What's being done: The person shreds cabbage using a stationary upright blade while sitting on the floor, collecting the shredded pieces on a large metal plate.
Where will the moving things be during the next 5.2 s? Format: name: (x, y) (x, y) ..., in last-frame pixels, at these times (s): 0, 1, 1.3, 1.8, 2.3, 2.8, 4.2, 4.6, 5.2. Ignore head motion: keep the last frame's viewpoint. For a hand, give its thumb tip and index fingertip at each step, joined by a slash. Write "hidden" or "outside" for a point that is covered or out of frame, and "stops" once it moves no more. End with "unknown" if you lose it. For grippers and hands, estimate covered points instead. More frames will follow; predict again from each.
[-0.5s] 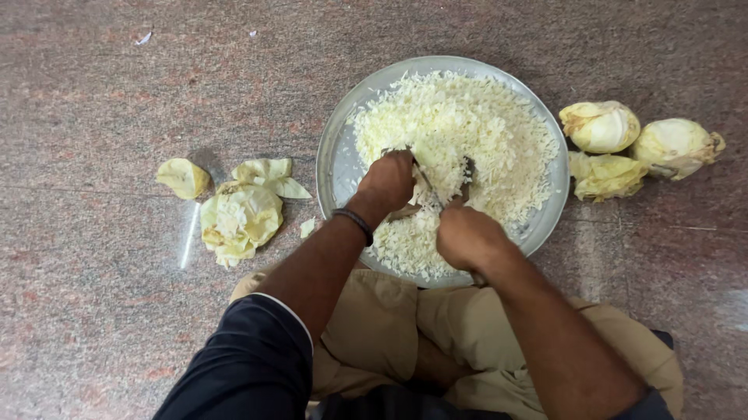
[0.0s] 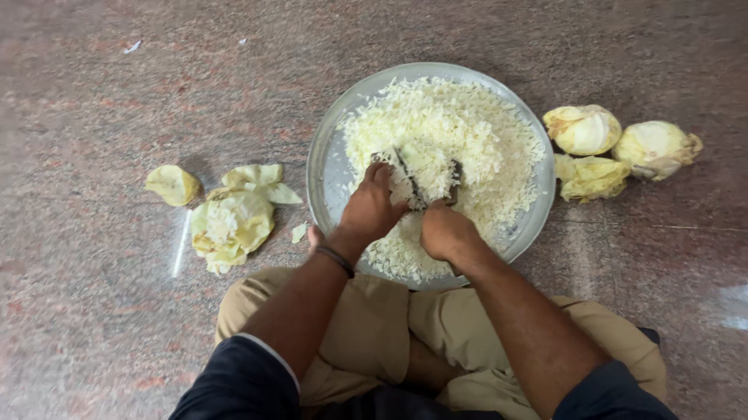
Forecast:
left hand: (404, 205)/(388, 171) (412, 198)/(397, 172) (411, 195)/(398, 173) (411, 195)/(393, 173) (408, 198)/(394, 177) (400, 200)/(391, 186) (402, 191)/(393, 179) (407, 188)/(400, 173) (398, 185)/(394, 181)
right hand: (432, 226)/(441, 211) (440, 233)/(449, 219) (434, 227)/(442, 216) (431, 236)/(440, 226) (434, 226)/(445, 215) (437, 239)/(444, 223) (427, 240)/(436, 226) (427, 224)/(435, 232) (434, 239)/(440, 224)

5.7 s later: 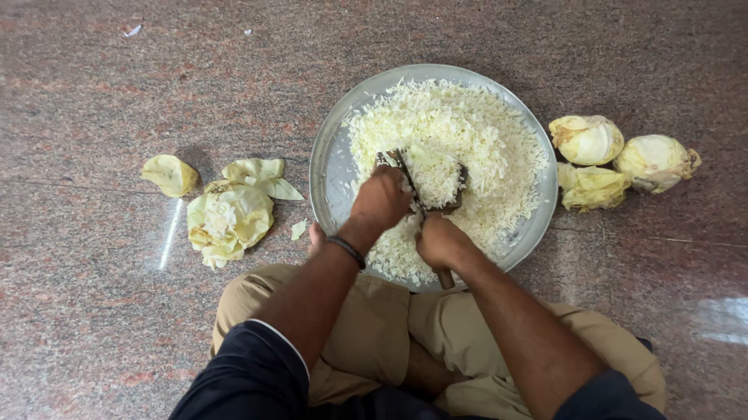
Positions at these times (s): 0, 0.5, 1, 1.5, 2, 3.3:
knife with wooden handle: (420, 210) (436, 205) (435, 211) (424, 212) stops
right hand: (419, 238)/(429, 234) (435, 227)/(451, 219) (444, 243)/(454, 229) (442, 244)/(450, 227) (435, 247)/(443, 235) (428, 240)/(442, 228)

